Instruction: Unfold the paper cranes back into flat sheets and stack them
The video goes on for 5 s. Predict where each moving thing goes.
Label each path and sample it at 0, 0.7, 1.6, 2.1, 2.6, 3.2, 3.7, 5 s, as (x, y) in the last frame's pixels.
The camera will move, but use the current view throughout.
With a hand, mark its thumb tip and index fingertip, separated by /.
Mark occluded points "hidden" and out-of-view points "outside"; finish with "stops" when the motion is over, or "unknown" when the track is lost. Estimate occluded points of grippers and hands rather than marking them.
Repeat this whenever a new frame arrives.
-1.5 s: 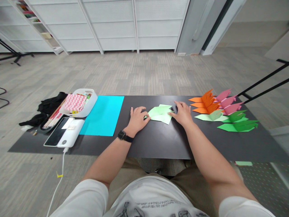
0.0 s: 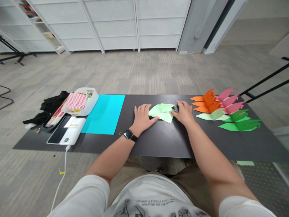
left hand: (157, 117)/(151, 106) (147, 115)/(147, 106) (162, 126)/(166, 119) (163, 127)/(165, 120) (162, 126)/(164, 120) (162, 126)/(165, 118) (161, 127)/(164, 120) (145, 107)/(148, 106)
right hand: (171, 112)/(175, 101) (171, 112)/(175, 101) (171, 112)/(174, 102) (166, 114)/(172, 101) (173, 111)/(184, 100) (167, 113)/(174, 101) (167, 113)/(174, 102) (163, 117)/(162, 114)

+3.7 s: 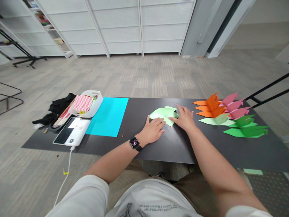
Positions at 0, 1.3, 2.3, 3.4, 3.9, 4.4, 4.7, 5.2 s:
light green paper crane: (165, 115) (159, 117) (161, 124) (162, 125) (162, 125) (161, 125) (162, 121) (162, 118)
left hand: (164, 131)/(167, 124) (148, 110)/(151, 110) (155, 122)/(157, 120) (159, 126)/(159, 122) (157, 125)/(160, 118) (157, 125)/(159, 118) (157, 119)/(158, 119) (161, 125)/(160, 122)
right hand: (170, 117)/(177, 106) (166, 121)/(164, 117) (166, 124)/(163, 122) (165, 125)/(160, 124) (162, 127)/(160, 124) (162, 127)/(160, 124) (163, 122)/(161, 119) (163, 120)/(162, 117)

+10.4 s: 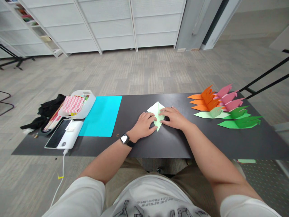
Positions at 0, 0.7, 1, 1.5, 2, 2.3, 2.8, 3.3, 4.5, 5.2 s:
left hand: (157, 127)/(157, 122) (157, 129)/(156, 123) (157, 130)/(156, 123) (157, 131)/(156, 124) (158, 128)/(156, 124) (159, 130)/(156, 123) (155, 130)/(158, 121) (155, 126)/(155, 120) (150, 116)/(150, 110) (149, 120)/(155, 117)
right hand: (162, 121)/(158, 116) (161, 121)/(156, 117) (161, 122)/(156, 117) (160, 122)/(156, 117) (160, 122)/(156, 117) (160, 122)/(156, 117) (170, 112)/(162, 106) (165, 113)/(162, 113) (164, 113)/(164, 104) (164, 117)/(159, 116)

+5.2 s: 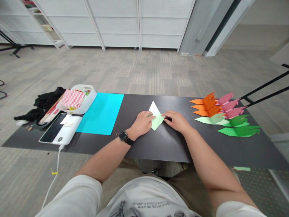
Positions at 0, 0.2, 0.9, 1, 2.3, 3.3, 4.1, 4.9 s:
left hand: (151, 121)/(157, 119) (155, 124)/(159, 121) (155, 127)/(159, 125) (155, 126)/(159, 125) (157, 127)/(158, 120) (156, 124)/(160, 120) (155, 123)/(160, 119) (142, 116)/(148, 116)
right hand: (165, 119)/(160, 118) (166, 119)/(161, 118) (166, 119)/(164, 119) (165, 118)/(164, 119) (161, 116)/(160, 116) (161, 117)/(161, 115) (158, 128)/(158, 117) (159, 121)/(156, 118)

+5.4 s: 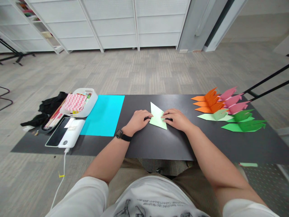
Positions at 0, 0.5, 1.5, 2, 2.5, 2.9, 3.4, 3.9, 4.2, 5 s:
left hand: (149, 119)/(153, 118) (148, 119)/(154, 117) (153, 118)/(153, 118) (151, 116)/(150, 115) (151, 115)/(151, 115) (151, 118)/(151, 117) (153, 121)/(153, 116) (154, 126)/(153, 115) stops
right hand: (164, 121)/(161, 119) (165, 120)/(161, 119) (164, 121)/(160, 120) (160, 123)/(156, 122) (158, 122)/(154, 119) (160, 119)/(155, 118) stops

